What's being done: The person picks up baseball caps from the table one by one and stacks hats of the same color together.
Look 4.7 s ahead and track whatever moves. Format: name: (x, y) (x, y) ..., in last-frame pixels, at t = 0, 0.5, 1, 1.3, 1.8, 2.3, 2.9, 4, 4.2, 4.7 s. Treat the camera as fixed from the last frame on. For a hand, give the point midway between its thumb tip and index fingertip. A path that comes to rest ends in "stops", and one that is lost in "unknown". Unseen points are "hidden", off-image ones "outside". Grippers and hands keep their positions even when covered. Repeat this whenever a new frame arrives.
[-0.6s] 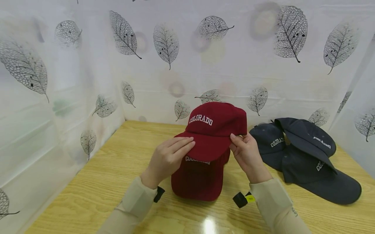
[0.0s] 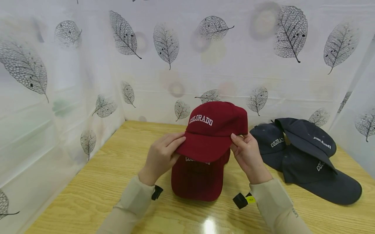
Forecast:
red Colorado cap: (212, 129) (211, 129) (211, 129) (211, 129) (205, 134) (200, 140) (199, 142) (198, 145) stops
left hand: (183, 143) (177, 140) (177, 141) (175, 141) (172, 136) (174, 135) (174, 134) (177, 142) (177, 145) (177, 147)
right hand: (233, 131) (233, 131) (233, 131) (233, 131) (229, 134) (227, 137) (225, 136) (222, 141) (224, 142) (218, 149)

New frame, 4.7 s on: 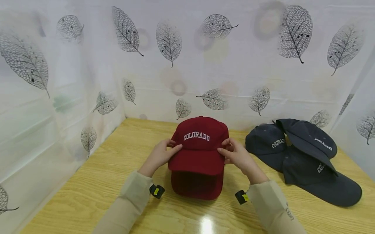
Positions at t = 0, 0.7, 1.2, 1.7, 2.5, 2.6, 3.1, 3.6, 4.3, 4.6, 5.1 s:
red Colorado cap: (199, 144) (199, 150) (199, 156) (199, 158) (197, 161) (198, 161) (198, 160) (198, 160) (198, 159) (198, 159) (193, 157)
left hand: (178, 145) (180, 153) (180, 157) (180, 161) (179, 163) (179, 163) (178, 162) (179, 159) (180, 159) (180, 160) (175, 157)
right hand: (220, 149) (217, 154) (217, 162) (217, 164) (214, 167) (215, 167) (217, 164) (216, 163) (219, 159) (219, 160) (215, 160)

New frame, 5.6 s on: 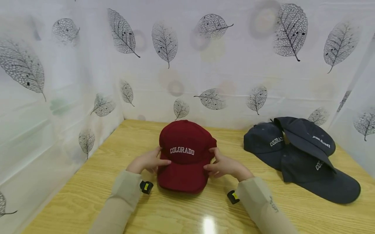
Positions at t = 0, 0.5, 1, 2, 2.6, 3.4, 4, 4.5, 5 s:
red Colorado cap: (185, 155) (178, 151) (176, 147) stops
left hand: (166, 154) (161, 151) (159, 150) (161, 151) (169, 154) stops
right hand: (207, 158) (200, 155) (193, 158) (196, 159) (219, 151) (265, 144) (293, 142) (292, 147) (297, 149)

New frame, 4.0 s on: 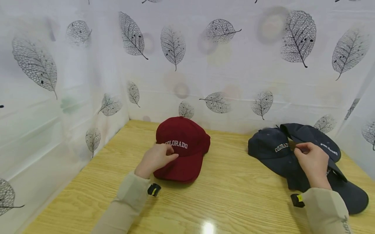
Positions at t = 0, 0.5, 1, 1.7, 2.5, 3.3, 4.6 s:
navy Colorado cap: (315, 143) (315, 143) (316, 143) (315, 142) (315, 136) (306, 122) (237, 130)
left hand: (175, 157) (176, 157) (176, 157) (176, 157) (176, 157) (176, 157) (180, 137)
right hand: (298, 147) (298, 153) (303, 156) (314, 149) (327, 141) (337, 130) (274, 137)

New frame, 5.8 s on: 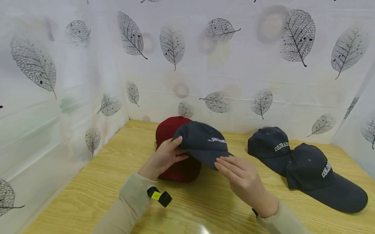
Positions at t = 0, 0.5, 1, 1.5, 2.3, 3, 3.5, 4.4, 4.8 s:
navy Colorado cap: (203, 144) (203, 153) (212, 162) (226, 166) (228, 179) (227, 185) (224, 189) (225, 193) (230, 194)
left hand: (185, 137) (184, 141) (193, 143) (204, 140) (205, 153) (207, 149) (205, 149) (216, 163) (222, 169)
right hand: (220, 165) (208, 187) (241, 143) unknown

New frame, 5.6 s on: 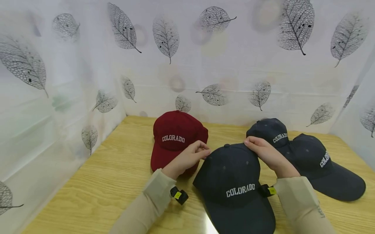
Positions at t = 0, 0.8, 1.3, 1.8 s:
navy Colorado cap: (234, 187) (242, 184) (242, 182) (237, 170)
left hand: (211, 153) (211, 170) (213, 171) (212, 163)
right hand: (246, 146) (262, 149) (264, 159) (258, 155)

